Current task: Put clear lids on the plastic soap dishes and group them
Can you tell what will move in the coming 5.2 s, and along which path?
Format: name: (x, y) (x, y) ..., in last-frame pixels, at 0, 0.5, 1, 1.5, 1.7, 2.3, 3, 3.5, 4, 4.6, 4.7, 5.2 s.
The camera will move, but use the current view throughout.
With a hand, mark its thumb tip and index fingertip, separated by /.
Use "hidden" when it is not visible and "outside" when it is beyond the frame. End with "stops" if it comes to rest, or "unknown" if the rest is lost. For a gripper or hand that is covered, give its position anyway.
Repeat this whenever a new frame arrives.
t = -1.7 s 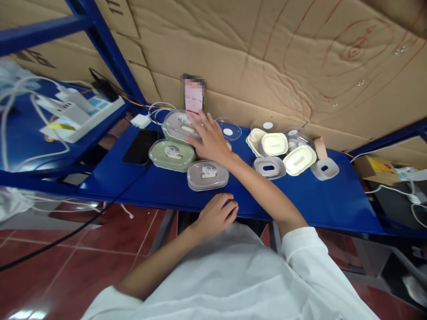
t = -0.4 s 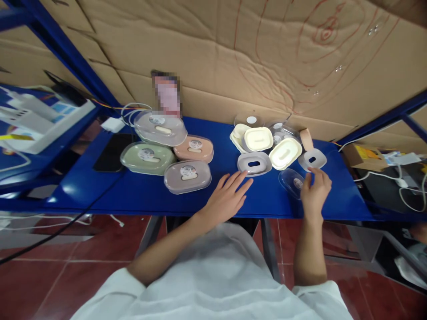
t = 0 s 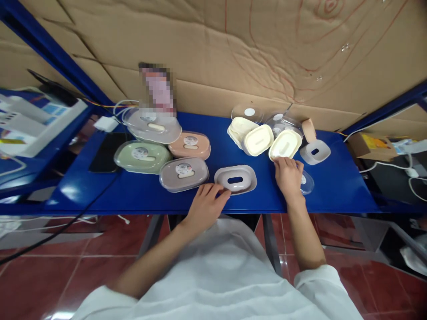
clear plastic lid: (304, 182) (304, 182) (304, 182) (304, 182) (304, 182) (234, 188) (237, 191) (128, 155) (137, 147) (141, 145) stops
gray slotted soap dish insert: (236, 180) (231, 178) (248, 196) (247, 184) (246, 187) (239, 192) (242, 192) (138, 157) (142, 150) stops
cream soap dish base: (285, 146) (259, 184) (239, 176) hidden hidden hidden hidden hidden hidden hidden hidden hidden
cream soap dish base: (258, 140) (258, 140) (258, 140) (258, 140) (258, 140) (258, 140) (258, 140) (258, 140) (258, 140) (251, 152) (247, 161) (240, 169)
left hand: (225, 197)/(229, 194) (219, 198)/(220, 194) (225, 187)/(232, 181) (237, 198)/(244, 188) (236, 202)/(242, 191) (230, 204)/(230, 176) (230, 206)/(232, 179) (227, 201)/(232, 186) (226, 200)/(232, 190) (229, 200)/(231, 175) (231, 199)/(230, 170) (242, 193)/(240, 169)
right hand: (277, 164)/(273, 163) (280, 182)/(279, 176) (259, 206)/(249, 197) (247, 200)/(246, 185) (258, 200)/(256, 183) (250, 202)/(247, 188) (245, 206)/(248, 183) (141, 175)/(140, 145) (143, 162)/(149, 131) (248, 165)/(242, 162) (244, 173)/(244, 164) (248, 190)/(244, 176)

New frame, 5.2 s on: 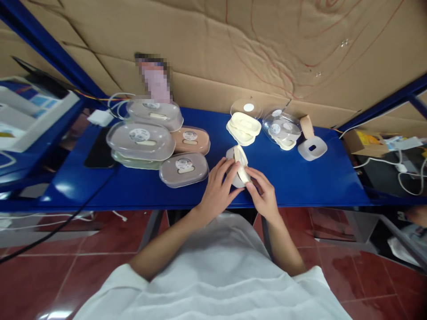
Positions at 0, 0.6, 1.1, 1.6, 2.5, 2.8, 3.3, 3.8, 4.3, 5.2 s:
cream soap dish base: (241, 164) (261, 164) (260, 171) hidden hidden hidden hidden hidden hidden hidden
gray slotted soap dish insert: (233, 169) (239, 169) (246, 157) (244, 166) (242, 173) (239, 175) (238, 175) (239, 174) (226, 134) (198, 117)
clear plastic lid: (282, 126) (282, 126) (282, 126) (282, 126) (283, 128) (280, 129) (238, 172) (239, 172) (226, 132) (198, 115)
left hand: (242, 188)/(240, 164) (250, 184)/(253, 159) (240, 178)/(244, 159) (236, 179)/(241, 177) (232, 186)/(239, 181) (232, 187)/(236, 180) (231, 185)/(234, 165) (231, 185)/(236, 166) (228, 188)/(226, 191) (231, 192)/(228, 193)
right hand: (248, 184)/(244, 171) (262, 177)/(260, 164) (255, 181)/(268, 158) (251, 182)/(249, 166) (269, 148)/(280, 131) (273, 143)/(280, 130) (247, 189)/(239, 174) (247, 191)/(244, 172) (229, 147)/(231, 127) (230, 127)/(224, 116)

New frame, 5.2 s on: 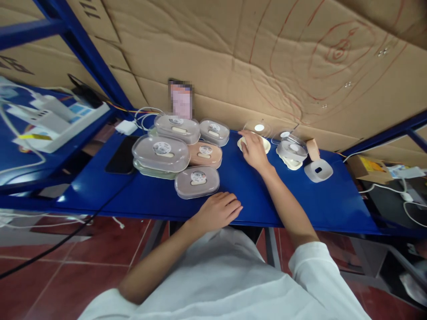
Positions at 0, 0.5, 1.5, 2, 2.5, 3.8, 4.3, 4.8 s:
cream soap dish base: (257, 142) (265, 163) (246, 192) (246, 192) hidden hidden hidden hidden
gray slotted soap dish insert: (292, 150) (292, 150) (288, 151) (283, 152) (251, 186) (250, 191) stops
clear plastic lid: (294, 147) (294, 147) (294, 147) (294, 147) (294, 147) (285, 157) (275, 185) (249, 191)
left hand: (241, 207)/(237, 208) (239, 204)/(245, 197) (240, 207)/(241, 206) (240, 207)/(241, 205) (240, 204)/(246, 190) stops
right hand: (243, 144)/(237, 134) (267, 176)/(265, 170) (289, 153)/(287, 151) (284, 156)/(285, 153) (247, 207)/(240, 196) (288, 175)/(283, 167) (298, 178)/(285, 178) (252, 207)/(253, 185)

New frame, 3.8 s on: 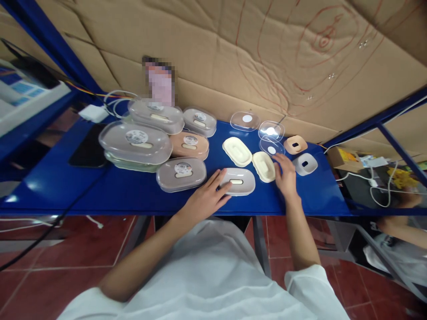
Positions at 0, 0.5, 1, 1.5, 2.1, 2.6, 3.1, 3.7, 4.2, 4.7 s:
gray slotted soap dish insert: (238, 181) (238, 184) (236, 184) (236, 186) (229, 153) (222, 148) stops
clear plastic lid: (272, 148) (261, 175) (237, 182) (236, 184) (229, 151) (222, 146) stops
cream soap dish base: (237, 151) (237, 151) (237, 151) (237, 151) (237, 151) (247, 140) (247, 167) (238, 186) stops
clear plastic lid: (271, 131) (271, 131) (271, 131) (271, 131) (271, 131) (271, 131) (271, 131) (270, 139) (262, 170) (262, 162)
left hand: (227, 196)/(232, 184) (228, 197)/(230, 179) (229, 198)/(231, 182) (229, 196)/(232, 181) (226, 200)/(223, 202) (227, 201)/(224, 202) (227, 197)/(238, 187) (228, 199)/(229, 196) (228, 200)/(226, 198) (226, 200)/(226, 201)
right hand: (274, 165)/(270, 158) (283, 168)/(272, 168) (240, 197)/(241, 176) (239, 202)/(236, 182) (228, 164)/(231, 147) (234, 153)/(241, 138) (260, 183)/(253, 177) (267, 151)/(266, 144) (279, 161)/(270, 161) (287, 157)/(290, 151)

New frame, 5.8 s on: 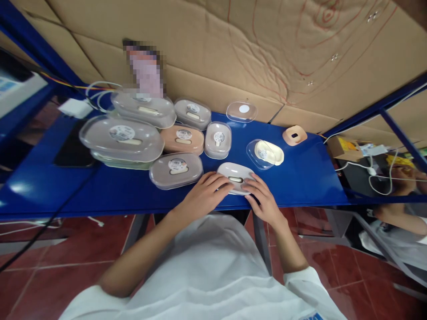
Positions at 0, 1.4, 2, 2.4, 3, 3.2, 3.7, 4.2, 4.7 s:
gray slotted soap dish insert: (236, 179) (236, 177) (248, 157) (245, 147) stops
clear plastic lid: (260, 154) (237, 175) (248, 156) (245, 145) stops
cream soap dish base: (270, 153) (270, 153) (270, 153) (271, 151) (239, 190) (238, 186) (240, 189) hidden hidden
peach slotted soap dish insert: (294, 135) (294, 135) (294, 135) (294, 135) (295, 136) (289, 141) (278, 170) (238, 182) (234, 178)
left hand: (225, 192)/(234, 188) (224, 188)/(229, 175) (224, 188)/(231, 178) (225, 192)/(230, 183) (229, 198)/(231, 192) (228, 197)/(230, 190) (228, 196)/(232, 189) (228, 193)/(238, 185) (227, 194)/(235, 185)
right hand: (248, 197)/(241, 188) (245, 194)/(242, 178) (250, 174)/(255, 157) (268, 162)/(272, 153) (283, 145)/(289, 138) (291, 146)/(291, 146) (279, 180)/(283, 169) (240, 197)/(235, 186) (238, 195)/(233, 186)

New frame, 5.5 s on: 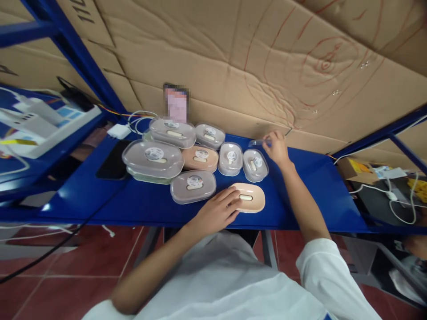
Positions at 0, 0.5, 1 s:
clear plastic lid: (260, 142) (253, 195) (248, 198)
left hand: (238, 212)/(242, 205) (237, 214)/(242, 190) (235, 212)/(240, 196)
right hand: (266, 141)/(264, 139) (252, 216)/(252, 202) (252, 216)/(246, 211)

